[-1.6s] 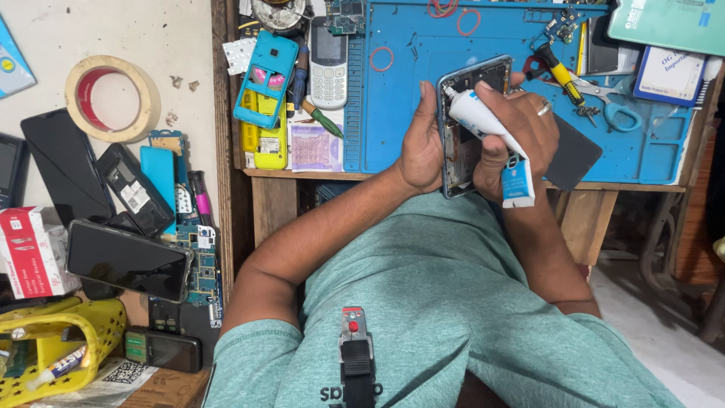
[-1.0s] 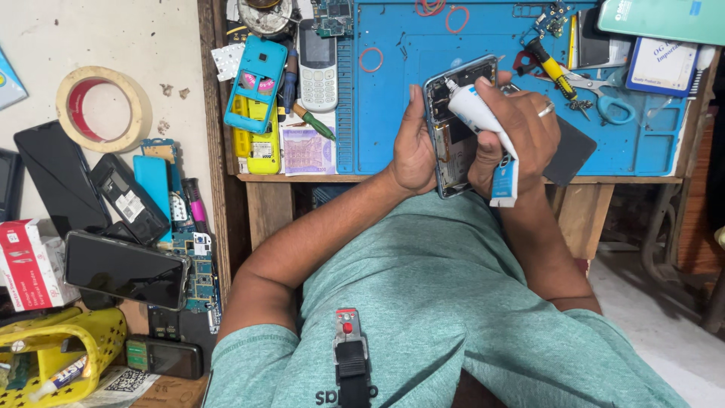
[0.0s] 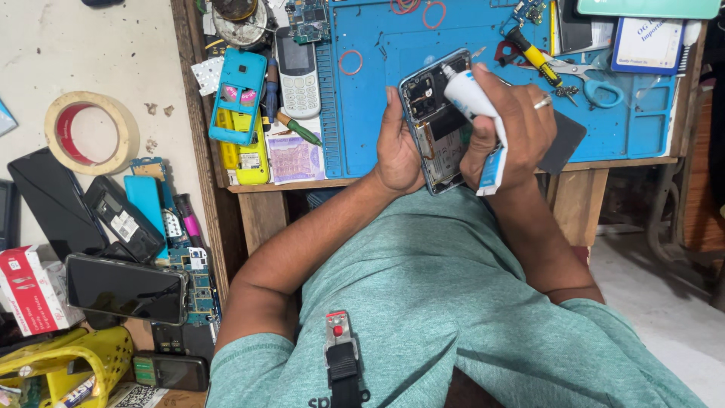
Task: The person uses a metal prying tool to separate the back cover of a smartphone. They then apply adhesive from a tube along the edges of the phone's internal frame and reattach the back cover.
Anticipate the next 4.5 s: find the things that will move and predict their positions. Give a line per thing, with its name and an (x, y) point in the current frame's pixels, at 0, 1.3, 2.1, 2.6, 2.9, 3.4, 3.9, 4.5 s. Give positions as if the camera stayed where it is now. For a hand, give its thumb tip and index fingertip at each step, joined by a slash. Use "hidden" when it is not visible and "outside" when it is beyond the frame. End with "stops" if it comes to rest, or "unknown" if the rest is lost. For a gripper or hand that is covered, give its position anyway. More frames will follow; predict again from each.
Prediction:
open smartphone with exposed battery: (443, 124) (445, 123) (444, 125) (443, 127) (442, 126) (443, 123) (431, 108) (408, 92)
white and blue adhesive tube: (485, 116) (504, 107) (509, 99) (520, 99) (522, 99) (525, 105) (510, 125) (501, 138)
left hand: (387, 89)/(461, 89) (386, 93)/(456, 90) (388, 91)/(465, 96) (388, 93)/(469, 97) (388, 90)/(468, 91) (389, 86)/(471, 81) (373, 73)/(454, 57) (340, 61)/(431, 53)
right hand: (474, 114)/(479, 66) (494, 99)/(502, 59) (495, 90)/(507, 59) (502, 83)/(517, 55) (504, 83)/(520, 58) (504, 90)/(519, 69) (495, 107)/(505, 93) (481, 121)/(495, 109)

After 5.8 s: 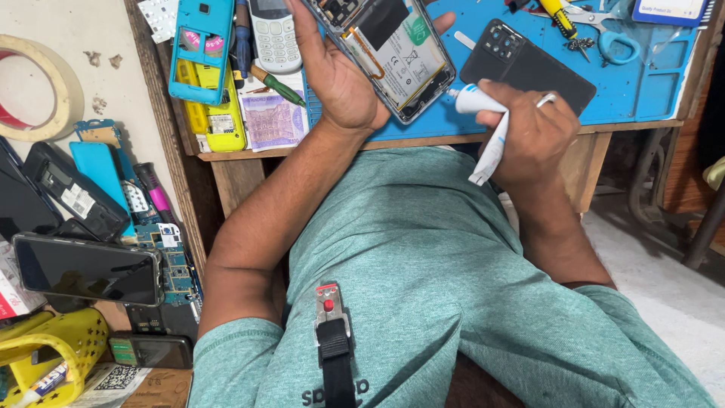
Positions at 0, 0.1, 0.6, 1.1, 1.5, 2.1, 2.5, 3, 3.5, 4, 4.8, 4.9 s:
open smartphone with exposed battery: (385, 41) (385, 40) (384, 39) (383, 40) (384, 41) (385, 44) (387, 45) (430, 72) (433, 81) (433, 79) (430, 86) (431, 86)
white and blue adhesive tube: (494, 118) (508, 108) (495, 115) (482, 126) (480, 126) (470, 133) (468, 134) (535, 65) (517, 34) (494, 54) (504, 53) (510, 53)
left hand: (291, 11)/outside (292, 12)/outside (289, 10)/outside (289, 16)/outside (293, 15)/outside (294, 16)/(388, 4) (296, 15)/(393, 5) (379, 10)/(468, 17) (393, 22)/(474, 39) (397, 17)/(475, 34) (401, 27)/(482, 41) (400, 27)/(477, 42)
right hand: (473, 104)/(491, 82) (485, 95)/(499, 79) (474, 97)/(490, 79) (458, 109)/(472, 94) (459, 113)/(468, 94) (448, 118)/(456, 100) (445, 126)/(453, 107) (510, 67)/(501, 11) (492, 39)/outside (470, 61)/(465, 6) (485, 65)/outside (485, 65)/outside

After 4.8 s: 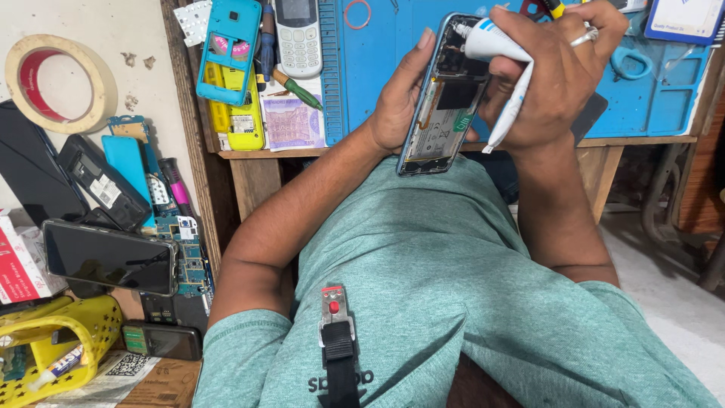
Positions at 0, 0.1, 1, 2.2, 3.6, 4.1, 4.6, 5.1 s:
open smartphone with exposed battery: (445, 95) (446, 95) (446, 80) (444, 75) (437, 76) (434, 75) stops
white and blue adhesive tube: (519, 66) (524, 66) (480, 99) (472, 112) (455, 128) (444, 151) (443, 153) (435, 165)
left hand: (421, 39)/(497, 55) (419, 39)/(493, 55) (412, 22)/(486, 31) (415, 21)/(491, 24) (406, 21)/(473, 60) (397, 21)/(470, 40) (396, 24)/(467, 42) (388, 27)/(463, 39)
right hand: (501, 76)/(495, 16) (501, 76)/(499, 12) (457, 101)/(461, 49) (453, 118)/(456, 66) (435, 128)/(438, 90) (426, 153)/(429, 117) (426, 150)/(425, 116) (413, 166)/(414, 131)

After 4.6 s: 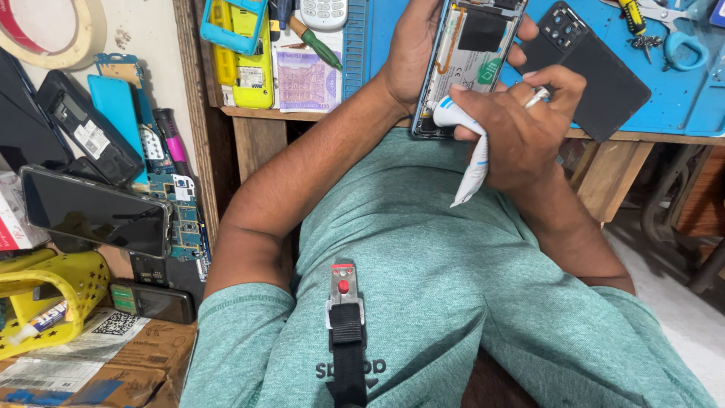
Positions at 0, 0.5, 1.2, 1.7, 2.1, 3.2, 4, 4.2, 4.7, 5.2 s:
open smartphone with exposed battery: (471, 44) (467, 40) (466, 39) (470, 47) (469, 46) (471, 51) (475, 56) (475, 58) stops
white and blue adhesive tube: (475, 134) (463, 147) (463, 147) (480, 111) (474, 126) (505, 119) (488, 121) (489, 117) (490, 118) (512, 99)
left hand: outside/(515, 8) outside/(509, 4) outside/(509, 3) outside/(514, 13) outside/(508, 13) outside/(522, 13) outside/(521, 26) outside/(523, 24) outside/(523, 28) outside/(537, 20)
right hand: (457, 129)/(459, 91) (439, 146)/(443, 107) (437, 145)/(441, 106) (459, 113)/(462, 70) (450, 127)/(451, 86) (467, 115)/(473, 79) (457, 118)/(465, 81) (461, 114)/(462, 77) (456, 116)/(467, 79) (484, 89)/(486, 55)

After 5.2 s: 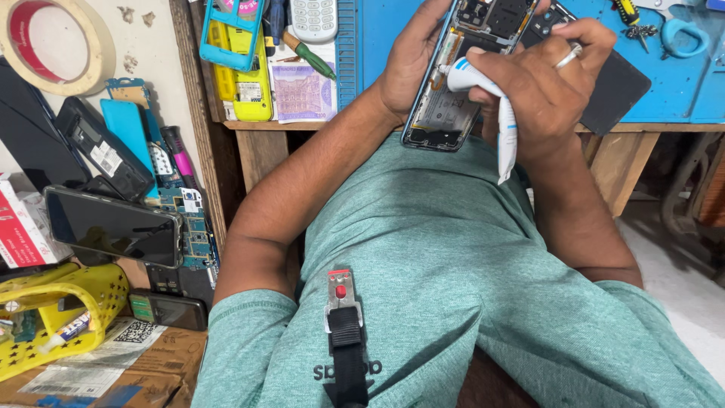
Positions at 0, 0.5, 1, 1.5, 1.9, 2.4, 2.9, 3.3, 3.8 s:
open smartphone with exposed battery: (467, 62) (471, 61) (475, 61) (456, 49) (443, 31) (432, 28) stops
white and blue adhesive tube: (497, 99) (491, 109) (509, 87) (703, 34) (701, 11) (703, 27) (540, 109) (531, 112) (642, 82)
left hand: outside/(522, 19) outside/(520, 23) outside/(523, 19) outside/(504, 5) outside outside outside outside outside
right hand: (469, 91)/(470, 57) (452, 107)/(465, 70) (471, 84)/(485, 40) (683, 42)/(652, 13) (718, 40)/(672, 66) (693, 47)/(650, 44) (520, 90)/(516, 84) (501, 97)/(506, 88) (601, 78)/(595, 53)

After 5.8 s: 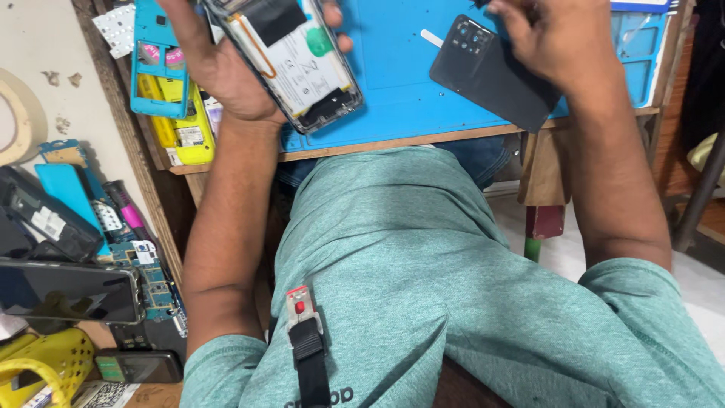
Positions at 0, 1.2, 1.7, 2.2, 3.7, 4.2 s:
open smartphone with exposed battery: (287, 43) (353, 63) (356, 61) (358, 63) (361, 61) (366, 61)
small black tube cap: hidden (454, 29) (457, 27) (457, 29) (457, 31) (433, 32)
left hand: (162, 12)/(285, 1) (261, 30)/outside (264, 28)/outside (268, 27)/outside (289, 40)/outside (316, 49)/outside
right hand: (509, 8)/(508, 4) (454, 28)/(465, 18) (453, 29)/(464, 20) (455, 32)/(464, 24) (452, 29)/(467, 27) (433, 30)/(440, 39)

